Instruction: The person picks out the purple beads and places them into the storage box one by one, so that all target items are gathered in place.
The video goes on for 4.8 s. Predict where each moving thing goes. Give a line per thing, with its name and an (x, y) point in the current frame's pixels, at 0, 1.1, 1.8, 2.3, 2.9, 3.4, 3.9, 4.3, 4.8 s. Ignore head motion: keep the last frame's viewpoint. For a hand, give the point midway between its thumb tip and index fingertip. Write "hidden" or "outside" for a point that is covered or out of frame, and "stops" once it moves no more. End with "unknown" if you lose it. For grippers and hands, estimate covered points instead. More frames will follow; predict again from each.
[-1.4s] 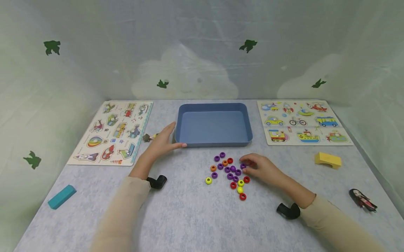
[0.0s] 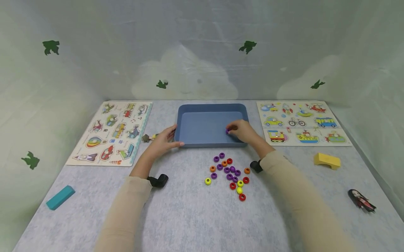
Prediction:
purple bead: (222, 155) (222, 156) (228, 133) stops
purple bead: (217, 159) (217, 159) (217, 159) (217, 159) (217, 159) (217, 159) (218, 138) (219, 126) (218, 130)
right hand: (221, 130) (215, 155) (222, 133) (222, 134) (211, 146) (209, 158) (212, 138) (212, 126) (211, 130)

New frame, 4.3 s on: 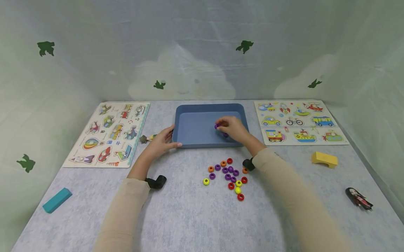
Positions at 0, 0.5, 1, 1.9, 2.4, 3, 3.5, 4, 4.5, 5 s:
purple bead: (230, 169) (230, 169) (230, 169) (230, 169) (232, 139) hidden hidden (242, 132) stops
purple bead: (235, 173) (235, 173) (235, 173) (235, 173) (235, 173) (235, 173) (235, 173) (235, 173) (235, 168) (232, 129)
right hand: (210, 126) (209, 131) (211, 132) (222, 170) (224, 138) (219, 127) (221, 136) (228, 170) (228, 168) (225, 130)

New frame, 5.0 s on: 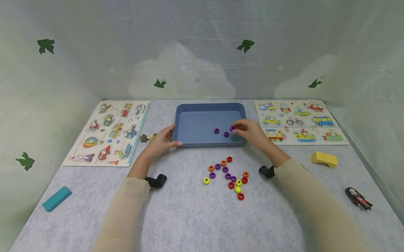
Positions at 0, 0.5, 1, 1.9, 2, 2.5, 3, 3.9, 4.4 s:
purple bead: (225, 169) (225, 169) (225, 169) (225, 170) (225, 169) (226, 133) (222, 132) stops
right hand: (226, 129) (220, 126) (218, 126) (218, 170) (218, 168) (221, 133) (216, 131) (211, 160) (209, 166)

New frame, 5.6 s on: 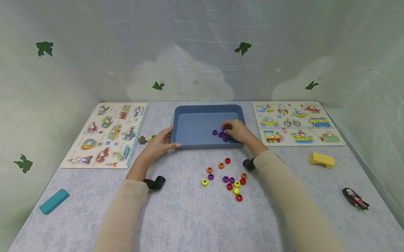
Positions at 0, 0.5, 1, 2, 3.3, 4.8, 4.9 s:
purple bead: (211, 176) (211, 176) (211, 176) (219, 131) (219, 128) stops
purple bead: (232, 180) (232, 180) (232, 180) (232, 180) (232, 180) (230, 133) (229, 132)
right hand: (217, 129) (211, 142) (204, 176) (212, 132) (214, 141) (224, 138) (222, 132)

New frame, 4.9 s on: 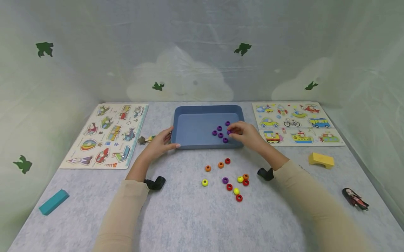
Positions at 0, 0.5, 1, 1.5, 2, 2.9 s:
purple bead: (225, 181) (225, 181) (225, 181) (225, 181) (225, 181) (222, 126)
right hand: (222, 133) (217, 130) (215, 131) (220, 172) (218, 181) (216, 127)

